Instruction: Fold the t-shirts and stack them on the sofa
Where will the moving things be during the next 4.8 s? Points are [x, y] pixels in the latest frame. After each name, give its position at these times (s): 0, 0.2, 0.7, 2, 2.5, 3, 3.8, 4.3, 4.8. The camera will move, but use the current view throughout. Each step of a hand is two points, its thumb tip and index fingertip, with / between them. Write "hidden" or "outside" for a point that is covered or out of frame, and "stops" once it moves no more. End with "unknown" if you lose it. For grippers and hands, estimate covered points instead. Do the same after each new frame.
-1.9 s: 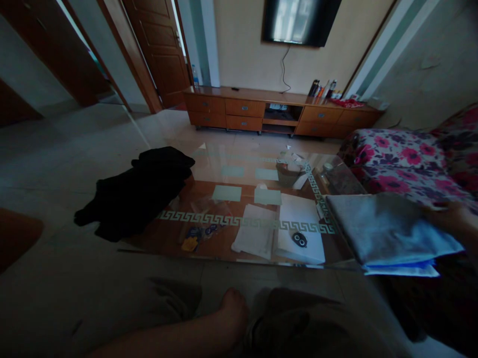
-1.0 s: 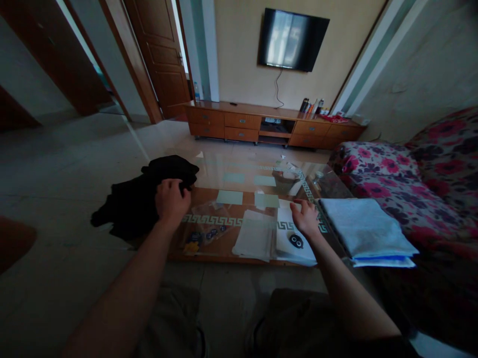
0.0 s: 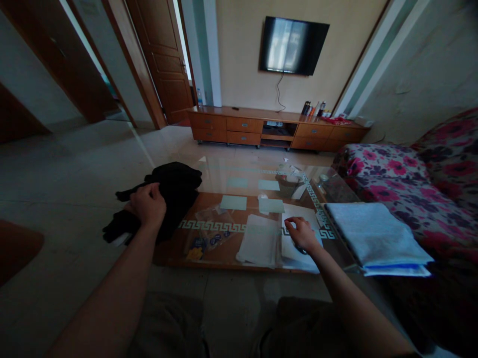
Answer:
black t-shirt with patterned chest band: [147, 207] [149, 208] [154, 210] [280, 221] [281, 214] [236, 239] [256, 249] [253, 248] [259, 256]

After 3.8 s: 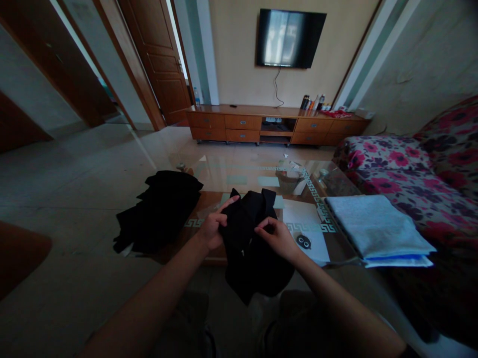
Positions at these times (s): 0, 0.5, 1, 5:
black t-shirt with patterned chest band: [255, 245] [252, 243] [258, 250] [242, 233]
left hand: [227, 225]/[238, 199] [225, 225]/[243, 198] [247, 221]/[256, 209] outside
right hand: [257, 230]/[260, 231] [252, 244]/[254, 233] [252, 259]/[240, 251] outside

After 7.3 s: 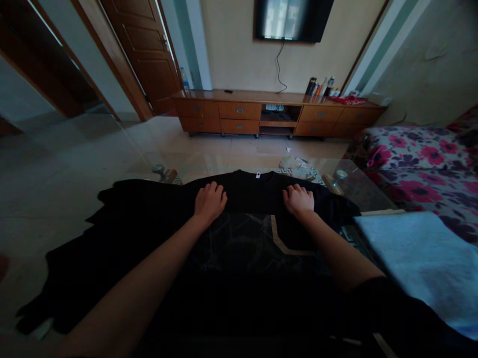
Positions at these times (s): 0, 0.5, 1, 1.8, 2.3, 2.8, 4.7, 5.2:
black t-shirt with patterned chest band: [250, 251] [247, 262] [248, 255] [253, 259] [251, 261] [252, 264] [252, 256] [252, 258]
left hand: [225, 194]/[223, 194] [163, 219]/[152, 213] [158, 217]/[146, 217] [212, 242]/[213, 221] [199, 245]/[202, 220] [207, 250]/[212, 230] [215, 242]/[216, 227] [215, 242]/[216, 227]
right hand: [284, 191]/[287, 192] [307, 228]/[309, 225] [317, 254]/[318, 252] [308, 257]/[310, 255] [303, 274]/[305, 255] [303, 279]/[305, 259] [342, 236]/[346, 223] unknown

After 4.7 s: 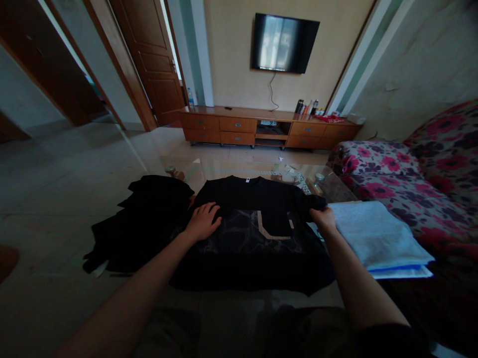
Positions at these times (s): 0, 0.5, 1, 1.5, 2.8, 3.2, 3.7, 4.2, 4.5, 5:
left hand: [220, 218]/[221, 209] [220, 218]/[221, 209] [220, 218]/[221, 209] [219, 218]/[220, 209] [266, 217]/[273, 202] [268, 212]/[276, 208] [270, 216]/[281, 203] [275, 214]/[285, 209] [269, 215]/[280, 208] [273, 212]/[275, 209]

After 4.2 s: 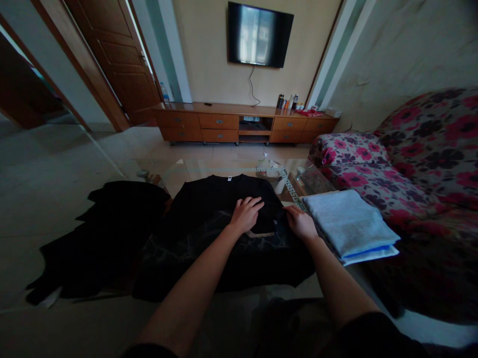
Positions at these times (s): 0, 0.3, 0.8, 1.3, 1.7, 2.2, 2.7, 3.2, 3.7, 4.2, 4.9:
left hand: [256, 212]/[266, 206] [250, 213]/[261, 205] [254, 210]/[256, 206] [256, 211]/[254, 200] [259, 210]/[255, 199] [262, 214]/[257, 200] [269, 220]/[257, 199] [271, 223]/[255, 199] [271, 222]/[251, 197] [251, 209]/[247, 193] [146, 272]/[151, 280]
right hand: [287, 215]/[282, 209] [290, 214]/[286, 210] [289, 208]/[283, 205] [268, 189]/[259, 183] [275, 183]/[274, 179] [276, 192]/[281, 197] [279, 201]/[286, 207] [263, 199]/[267, 188] [263, 195]/[270, 185] [266, 199]/[268, 192] [315, 265]/[310, 259]

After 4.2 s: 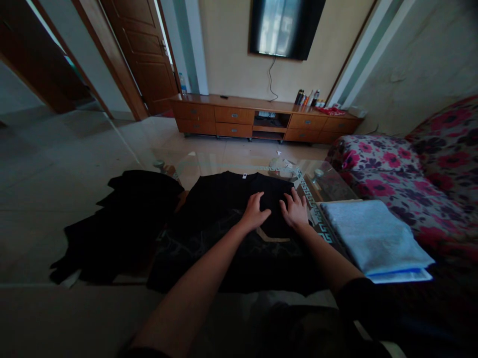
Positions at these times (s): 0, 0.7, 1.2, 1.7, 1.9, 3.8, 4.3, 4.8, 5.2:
black t-shirt with patterned chest band: [240, 232] [240, 232] [248, 237] [246, 249] [248, 253] [247, 272] [244, 281] [245, 242] [244, 239]
left hand: [267, 212]/[263, 194] [161, 270]/[164, 277] [147, 330]/[162, 305] [141, 335]/[145, 327] [129, 315]/[150, 308] outside/[49, 356] outside/[40, 348] [165, 226]/[163, 230] [173, 225]/[170, 226]
right hand: [282, 202]/[285, 195] [337, 283]/[330, 275] [336, 319]/[324, 295] [343, 320]/[330, 314] [366, 311]/[344, 298] outside outside/[420, 336] [320, 234]/[317, 232] [317, 232]/[318, 230]

